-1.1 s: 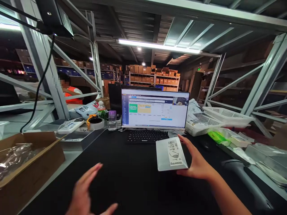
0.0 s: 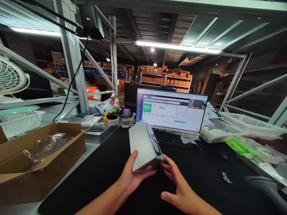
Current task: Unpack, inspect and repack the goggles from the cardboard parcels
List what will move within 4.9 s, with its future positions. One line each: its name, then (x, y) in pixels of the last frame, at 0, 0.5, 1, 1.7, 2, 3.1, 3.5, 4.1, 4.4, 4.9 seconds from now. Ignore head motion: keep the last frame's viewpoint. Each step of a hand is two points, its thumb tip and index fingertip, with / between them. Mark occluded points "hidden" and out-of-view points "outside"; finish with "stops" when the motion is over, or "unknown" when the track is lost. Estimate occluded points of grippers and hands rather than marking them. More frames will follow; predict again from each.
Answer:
silver box sleeve with goggles picture: (145, 148) (143, 151) (158, 161) (162, 164) (163, 164) (143, 148) (130, 140) (126, 140) (116, 136) (121, 132)
silver inner box tray: hidden hidden hidden hidden hidden (178, 156) (179, 158) (177, 156) (180, 154) (158, 185)
left hand: (139, 150)/(148, 153) (148, 168)/(151, 160) (149, 169)/(143, 146) (150, 172)/(144, 148) (149, 173)/(145, 149) (129, 147)/(126, 136) (114, 137)/(110, 126) (130, 147)/(124, 130) (117, 138)/(105, 130) (119, 134)/(109, 127)
right hand: (161, 194)/(165, 157) (157, 177)/(174, 142) (177, 182)/(179, 146) (184, 158)/(185, 168) (184, 156)/(186, 166) (189, 154)/(188, 155) (195, 161)/(193, 157) (185, 166)/(191, 145) (186, 165)/(197, 143) outside

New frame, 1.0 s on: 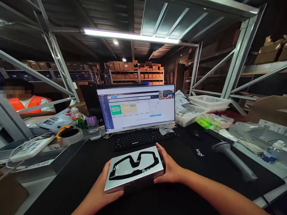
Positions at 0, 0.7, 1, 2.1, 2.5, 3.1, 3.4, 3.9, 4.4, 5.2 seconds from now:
silver box sleeve with goggles picture: (134, 169) (139, 170) (140, 170) (112, 162) (89, 161) (78, 166) (62, 165) (70, 156) (68, 157) (66, 157)
silver inner box tray: hidden hidden hidden (158, 152) (158, 156) (155, 154) (155, 153) (135, 199) (127, 195) outside
white Wakening card: hidden hidden hidden hidden hidden hidden hidden (145, 166) (145, 166) (136, 176)
left hand: (123, 184)/(115, 158) (126, 187)/(116, 161) (126, 188)/(117, 161) (92, 169)/(90, 153) (61, 167)/(58, 150) (91, 169)/(73, 153) (69, 165)/(43, 161) (73, 157)/(54, 153) (78, 151)/(54, 151) (76, 153)/(31, 151)
right hand: (156, 184)/(156, 143) (161, 154)/(165, 163) (161, 152)/(165, 160) (168, 145)/(169, 147) (173, 151)/(171, 148) (165, 160)/(168, 137) (165, 159)/(172, 134) (167, 214)/outside outside (157, 199)/(141, 178)

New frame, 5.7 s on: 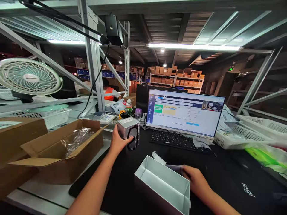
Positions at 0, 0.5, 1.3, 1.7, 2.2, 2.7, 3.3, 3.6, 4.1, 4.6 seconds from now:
silver inner box tray: (164, 185) (164, 185) (164, 185) (164, 185) (164, 185) (164, 185) (164, 185) (164, 185) (162, 174) (163, 178)
white Wakening card: (176, 168) (173, 151) (166, 164) (167, 173) (165, 171) (160, 155) (157, 177) (155, 176) (156, 182) (156, 182)
illustrated instruction card: hidden (171, 151) (164, 166) (166, 175) (169, 172) (183, 151) (175, 166) (173, 169) (172, 194) (172, 194)
left hand: (132, 136)/(116, 124) (136, 136)/(112, 126) (159, 161)/(156, 162) (158, 175)/(159, 173) (156, 176)/(157, 174) (154, 156)/(152, 158) (147, 171)/(152, 175) (146, 171)/(152, 174) (148, 167)/(153, 168) (144, 166)/(153, 166)
right hand: (180, 170)/(176, 172) (174, 153)/(177, 155) (173, 169)/(172, 159) (179, 177)/(178, 170) (177, 177)/(173, 172) (188, 150)/(185, 143) (184, 165)/(181, 169) (182, 165)/(178, 169) (191, 189)/(176, 193) (163, 156)/(156, 150)

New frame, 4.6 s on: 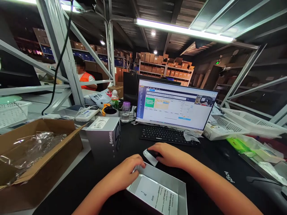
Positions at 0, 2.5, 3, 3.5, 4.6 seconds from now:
silver inner box tray: (158, 191) (174, 147) (196, 151) stops
black zippered goggles case: hidden (190, 141) (173, 151) (196, 174) (153, 137)
left hand: (134, 172)/(145, 171) (160, 133)/(158, 134) (169, 148)/(169, 138) (189, 193)/(186, 151) unknown
right hand: (156, 159)/(148, 153) (203, 142)/(187, 140) (185, 152)/(172, 156) (206, 162)/(194, 150) (163, 169)/(157, 169)

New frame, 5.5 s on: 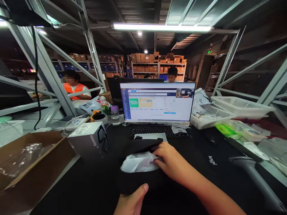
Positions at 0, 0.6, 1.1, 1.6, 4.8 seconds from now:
black zippered goggles case: (140, 167) (145, 177) (148, 184) (150, 176) hidden
translucent white goggles bag: (139, 162) (135, 175) (166, 136) (156, 146) (151, 132)
right hand: (153, 163)/(151, 163) (150, 186)/(141, 165) (169, 140)/(170, 133) (167, 147)/(162, 143) unknown

